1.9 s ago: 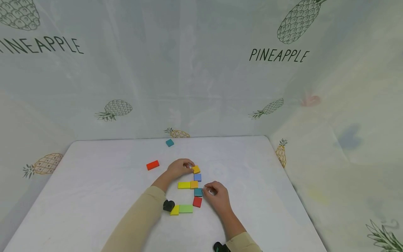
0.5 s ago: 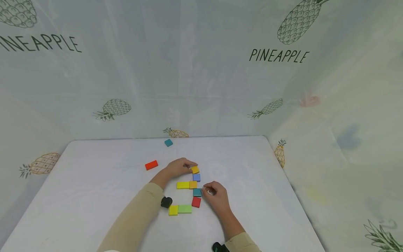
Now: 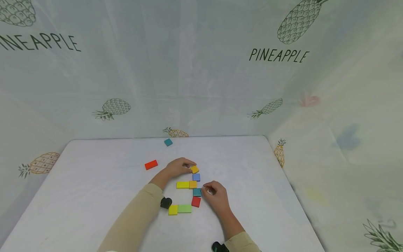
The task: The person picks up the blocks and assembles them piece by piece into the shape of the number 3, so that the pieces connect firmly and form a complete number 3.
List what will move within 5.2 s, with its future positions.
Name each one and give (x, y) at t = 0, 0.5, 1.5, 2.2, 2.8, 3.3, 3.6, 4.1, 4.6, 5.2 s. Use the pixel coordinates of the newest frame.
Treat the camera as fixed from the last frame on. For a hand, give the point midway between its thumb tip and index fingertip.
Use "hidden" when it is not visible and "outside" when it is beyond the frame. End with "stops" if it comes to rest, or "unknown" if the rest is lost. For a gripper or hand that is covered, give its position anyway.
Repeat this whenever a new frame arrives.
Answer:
red rectangular block: (151, 165) (151, 165) (151, 165) (151, 165) (151, 165) (154, 165) (160, 165) (173, 168) (180, 167) (183, 167)
left hand: (194, 170) (194, 170) (164, 173) (146, 170) (146, 169) (149, 169) (156, 169) (168, 171) (176, 170) (179, 170)

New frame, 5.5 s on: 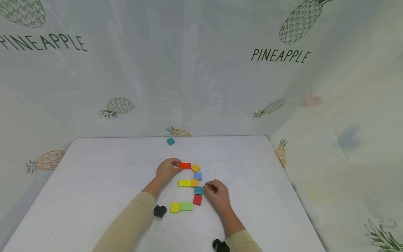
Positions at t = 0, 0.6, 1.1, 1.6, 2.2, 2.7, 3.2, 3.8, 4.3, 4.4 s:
left hand: (181, 168) (182, 168) (182, 168) (181, 169) (182, 168) (175, 158) (168, 149) (168, 144) stops

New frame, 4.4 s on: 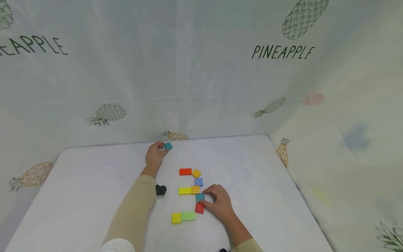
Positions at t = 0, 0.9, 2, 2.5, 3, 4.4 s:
teal square block: (168, 146) (169, 159) (174, 170) stops
left hand: (166, 148) (167, 161) (172, 173) stops

